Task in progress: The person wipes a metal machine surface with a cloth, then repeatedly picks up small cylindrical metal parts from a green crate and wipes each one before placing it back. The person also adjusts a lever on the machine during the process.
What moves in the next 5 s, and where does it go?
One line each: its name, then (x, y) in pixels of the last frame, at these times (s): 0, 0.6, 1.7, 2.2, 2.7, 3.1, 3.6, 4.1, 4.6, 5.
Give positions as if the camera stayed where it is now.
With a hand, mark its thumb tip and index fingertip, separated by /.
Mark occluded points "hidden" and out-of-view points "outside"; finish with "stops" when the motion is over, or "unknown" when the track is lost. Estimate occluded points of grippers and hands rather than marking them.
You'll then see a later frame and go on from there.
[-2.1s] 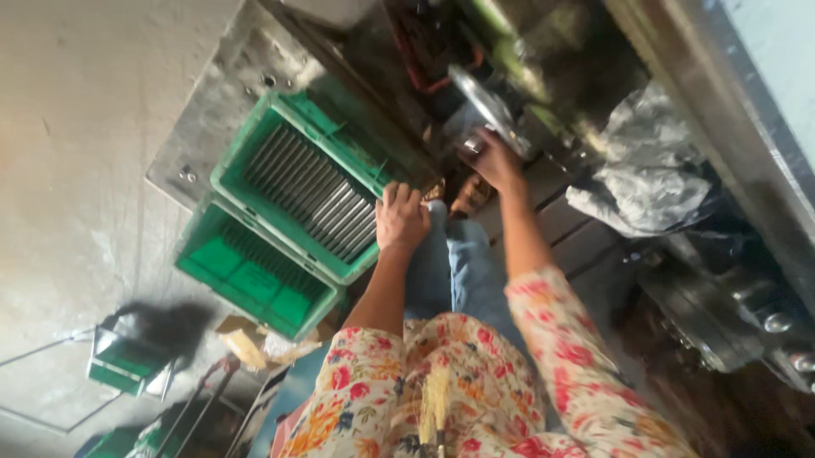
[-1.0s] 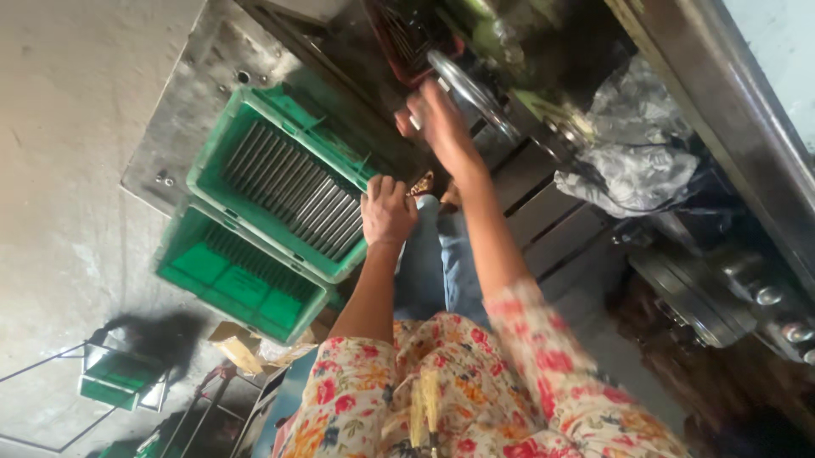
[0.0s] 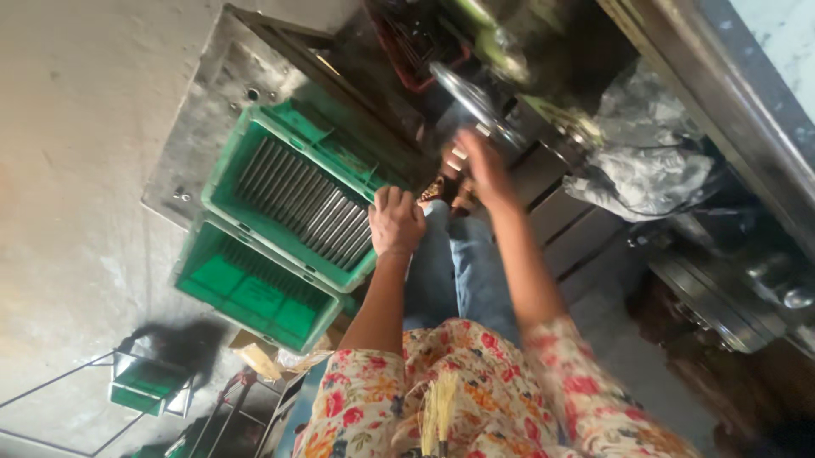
right hand: (449, 93)/(437, 109) (457, 103)/(448, 120) (404, 61)/(408, 84) (416, 55)/(404, 91) (430, 64)/(418, 99) (422, 65)/(408, 100) (425, 79)/(414, 86) (422, 75)/(408, 84) (436, 84)/(428, 104) (437, 99)/(418, 89)

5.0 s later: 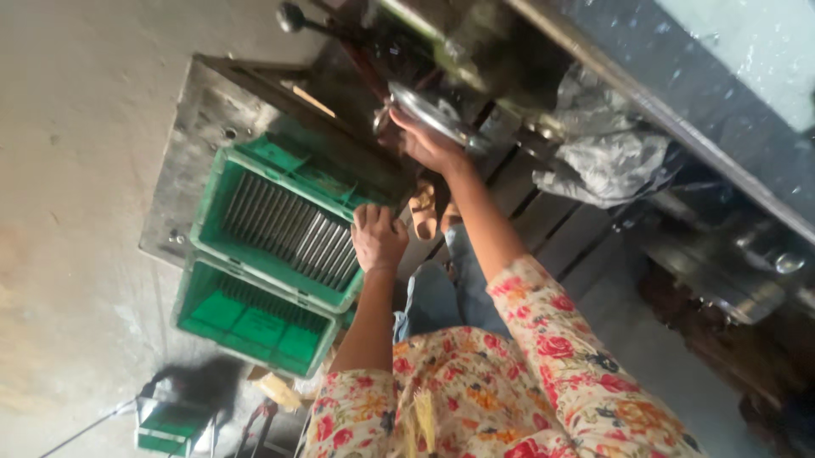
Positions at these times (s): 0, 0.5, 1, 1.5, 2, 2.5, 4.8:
left hand: (397, 216)/(389, 214) (398, 218)/(390, 216) (397, 219)/(390, 216) (397, 217)/(393, 216) (398, 218)/(392, 215) (403, 218)/(396, 215) (391, 195)/(385, 194)
right hand: (399, 114)/(381, 107) (388, 113)/(374, 108) (422, 154)/(416, 115) (387, 118)/(386, 115) (385, 85)/(407, 108) (430, 88)/(428, 106) outside

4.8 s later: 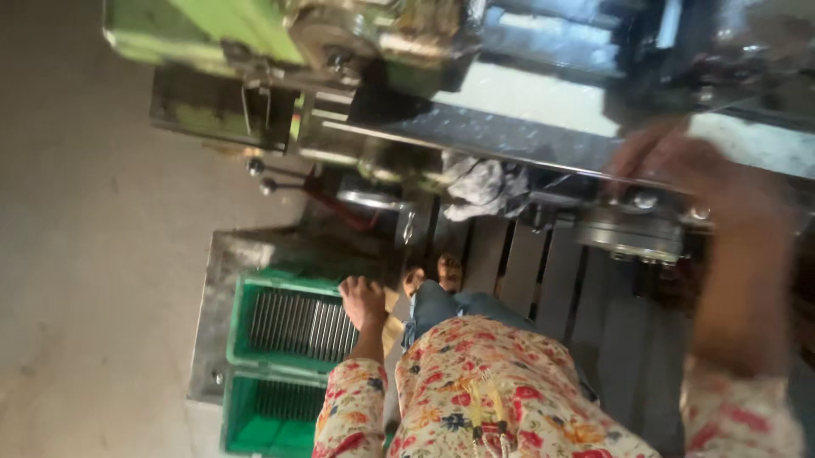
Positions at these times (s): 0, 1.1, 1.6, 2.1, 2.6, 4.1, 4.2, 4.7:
steel dial handwheel with black handle: (629, 237) (629, 237) (629, 237) (629, 237) (629, 237) (613, 242) stops
left hand: (371, 278)/(366, 280) (374, 279)/(363, 284) (366, 267)/(353, 259) (357, 258)/(351, 254) (493, 188)/(474, 166) (477, 172)/(458, 155) (479, 176)/(458, 160) (469, 177)/(455, 168)
right hand: (687, 158)/(639, 171) outside outside (775, 286)/(775, 285) (616, 309)/(609, 315) (577, 247)/(581, 255) (587, 250)/(591, 258) (565, 251)/(570, 262)

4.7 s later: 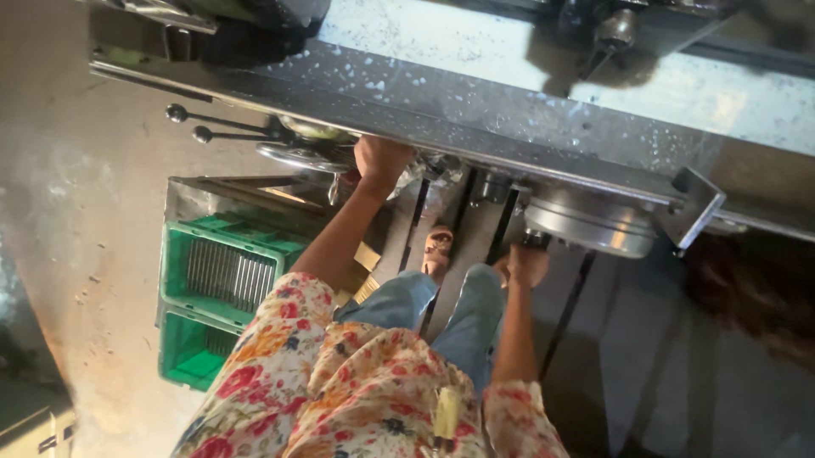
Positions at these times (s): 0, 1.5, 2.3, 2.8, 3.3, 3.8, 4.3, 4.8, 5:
left hand: (411, 135)/(399, 123) (419, 131)/(395, 122) (420, 127)/(398, 130) (417, 130)/(392, 128) (426, 125)/(396, 130) (423, 130)/(398, 128) (421, 128)/(394, 128) (418, 136)/(396, 114) (424, 127)/(395, 115)
right hand: (535, 231)/(541, 244) (578, 239)/(577, 254) (588, 248)/(591, 261) (552, 230)/(557, 235) (540, 232)/(541, 252) (586, 253)/(583, 268) (591, 238)/(599, 250) (575, 255)/(585, 266) (554, 242)/(557, 251)

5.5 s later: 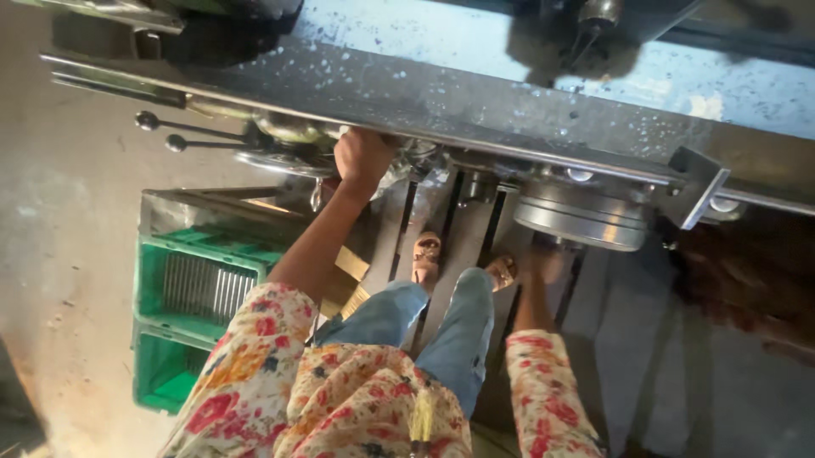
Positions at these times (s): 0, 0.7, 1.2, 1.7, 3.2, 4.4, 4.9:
left hand: (405, 132)/(377, 123) (407, 126)/(383, 113) (402, 122)/(376, 114) (403, 127)/(374, 119) (284, 439)/(269, 447) (269, 333)/(269, 334) (233, 349)/(228, 344)
right hand: (541, 238)/(545, 242) (604, 258)/(634, 264) (591, 258)/(648, 260) (538, 221)/(564, 219) (457, 93)/(467, 99) (519, 84)/(514, 86) (504, 80)/(500, 83)

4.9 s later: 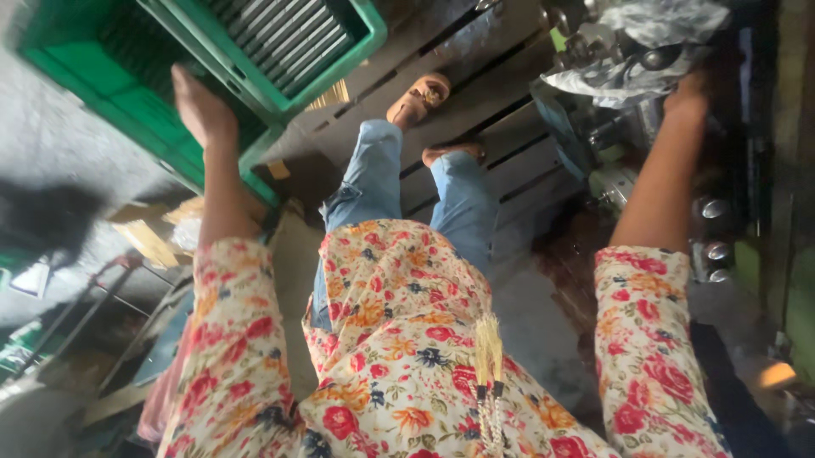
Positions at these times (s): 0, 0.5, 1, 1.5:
small steel rod: hidden (253, 78) (598, 129) (723, 158)
dark measuring gauge: hidden (681, 110) (625, 164) (777, 189)
left hand: (199, 60)/(190, 45) (273, 65)/(276, 62) (637, 133)/(599, 142) outside/(737, 151)
right hand: (719, 44)/(711, 42) (703, 96)/(693, 92) (655, 173)/(653, 164) outside

